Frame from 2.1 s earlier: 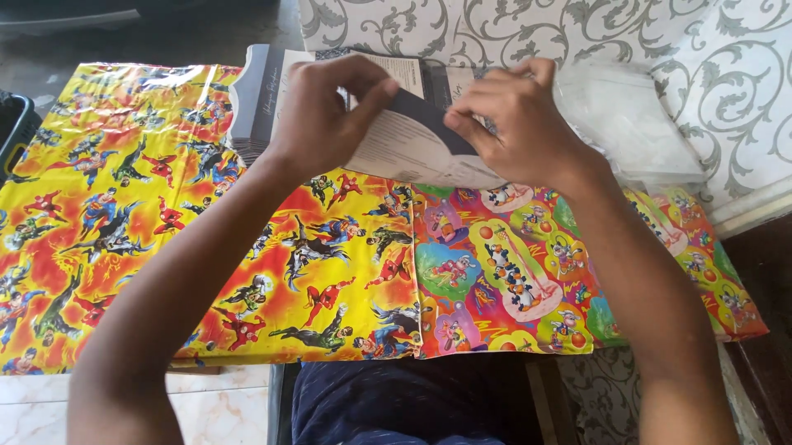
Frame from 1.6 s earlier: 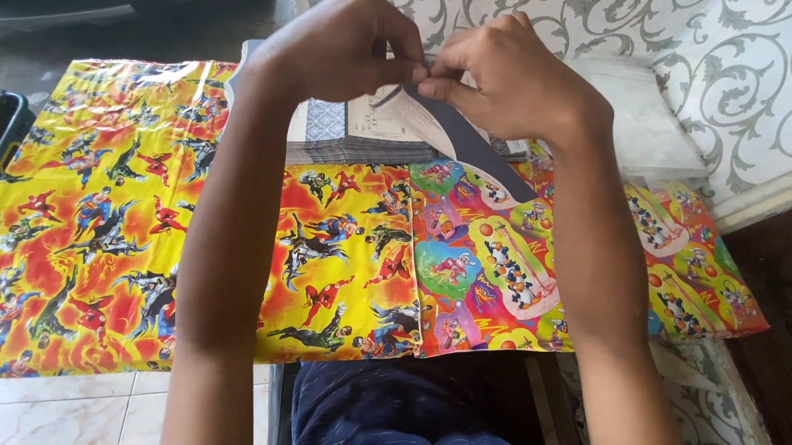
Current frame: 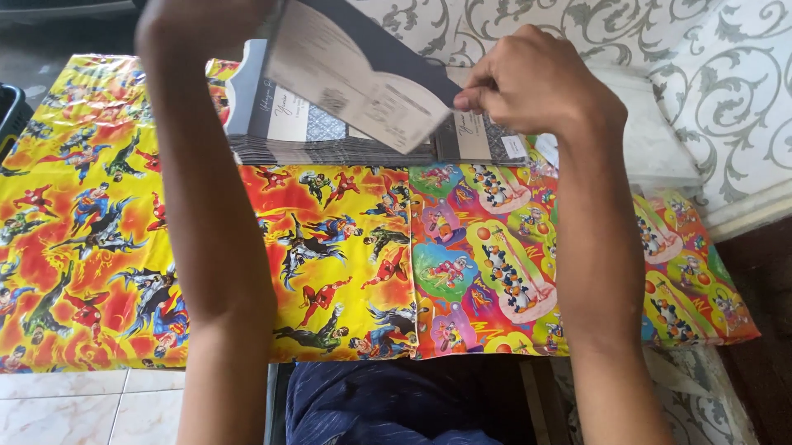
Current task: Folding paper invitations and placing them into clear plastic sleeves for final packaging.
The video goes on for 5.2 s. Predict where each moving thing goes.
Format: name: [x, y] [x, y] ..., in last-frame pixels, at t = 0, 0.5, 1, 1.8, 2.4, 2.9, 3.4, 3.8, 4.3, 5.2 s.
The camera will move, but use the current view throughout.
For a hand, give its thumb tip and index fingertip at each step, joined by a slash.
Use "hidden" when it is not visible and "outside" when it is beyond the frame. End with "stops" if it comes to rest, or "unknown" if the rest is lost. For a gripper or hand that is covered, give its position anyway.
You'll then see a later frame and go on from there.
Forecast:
navy and cream paper invitation: [361, 77] [369, 80] [379, 84] [382, 127] [384, 151] [385, 161] [387, 167] stops
clear plastic sleeve: hidden hidden hidden hidden hidden hidden hidden [667, 120] [711, 56] [451, 120]
right hand: [474, 103]/[472, 107] [473, 96]/[484, 106] [486, 6]/[458, 83] [425, 132]/[422, 121] [463, 108]/[468, 93] [609, 100]/[641, 93] [629, 136]/[655, 117] [700, 114]/[708, 75] [745, 24]/[728, 0] [500, 75]/[496, 58]

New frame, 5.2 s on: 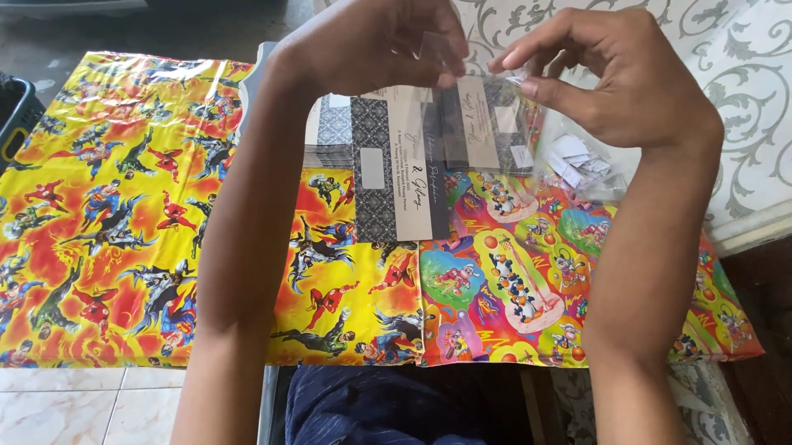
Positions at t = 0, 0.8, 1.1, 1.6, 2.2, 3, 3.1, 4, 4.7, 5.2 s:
clear plastic sleeve: [464, 124] [450, 131] [456, 129] [466, 120] [461, 119] [450, 142] [450, 142] [439, 144] [445, 145] [446, 148]
left hand: [453, 87]/[457, 61] [456, 79]/[448, 62] [449, 109]/[443, 82] [432, 91]/[426, 83] [426, 78]/[424, 69] [440, 84]/[434, 90] [444, 82]/[430, 94] [434, 109]/[411, 90] [437, 89]/[422, 113] [450, 90]/[421, 112]
right hand: [514, 82]/[511, 65] [487, 88]/[512, 52] [488, 85]/[509, 55] [492, 82]/[510, 60] [491, 87]/[506, 68] [477, 112]/[488, 69] [478, 112]/[486, 70] [491, 95]/[489, 80] [489, 100]/[484, 69] [492, 89]/[492, 85]

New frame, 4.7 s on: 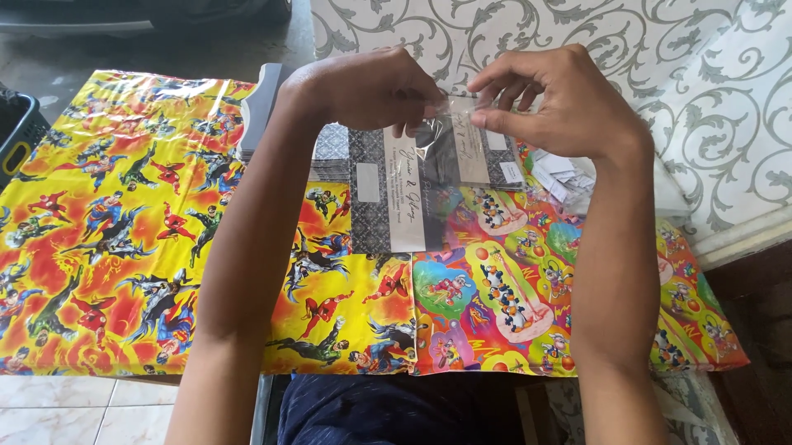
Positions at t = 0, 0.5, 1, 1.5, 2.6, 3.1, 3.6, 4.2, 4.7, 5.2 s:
clear plastic sleeve: [436, 161] [437, 163] [424, 164] [424, 160] [435, 151] [435, 151] [424, 147] [422, 143] [418, 141] [401, 138]
left hand: [428, 109]/[414, 131] [440, 111]/[414, 130] [440, 105]/[415, 123] [444, 130]/[447, 102] [469, 101]/[472, 57] [458, 115]/[459, 79] [452, 94]/[458, 79] [452, 93]/[446, 69] [414, 75]/[444, 62] [461, 74]/[454, 56]
right hand: [476, 119]/[471, 92] [479, 109]/[479, 106] [466, 124]/[474, 109] [480, 114]/[483, 113] [463, 117]/[468, 115] [481, 111]/[483, 114] [457, 147]/[475, 138] [476, 116]/[480, 117] [476, 119]/[488, 121] [471, 122]/[479, 120]

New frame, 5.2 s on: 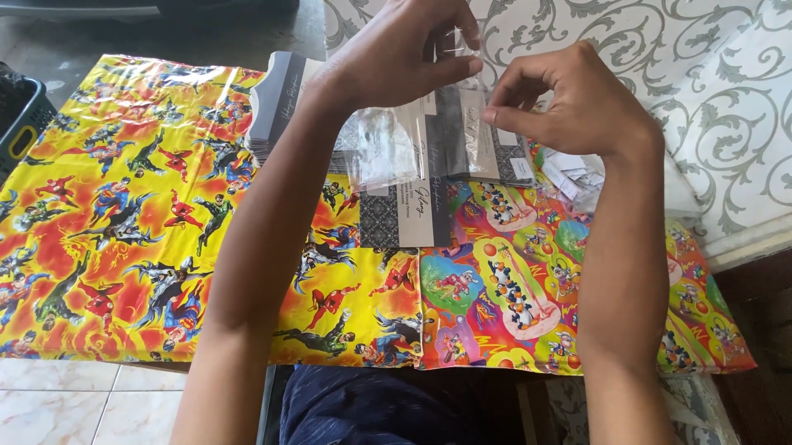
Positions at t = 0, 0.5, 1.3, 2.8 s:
left hand: [479, 65]/[472, 47] [464, 68]/[467, 32] [445, 56]/[477, 48] [437, 29]/[460, 9]
right hand: [486, 116]/[494, 113] [485, 84]/[486, 76] [488, 87]/[495, 72] [482, 106]/[496, 83]

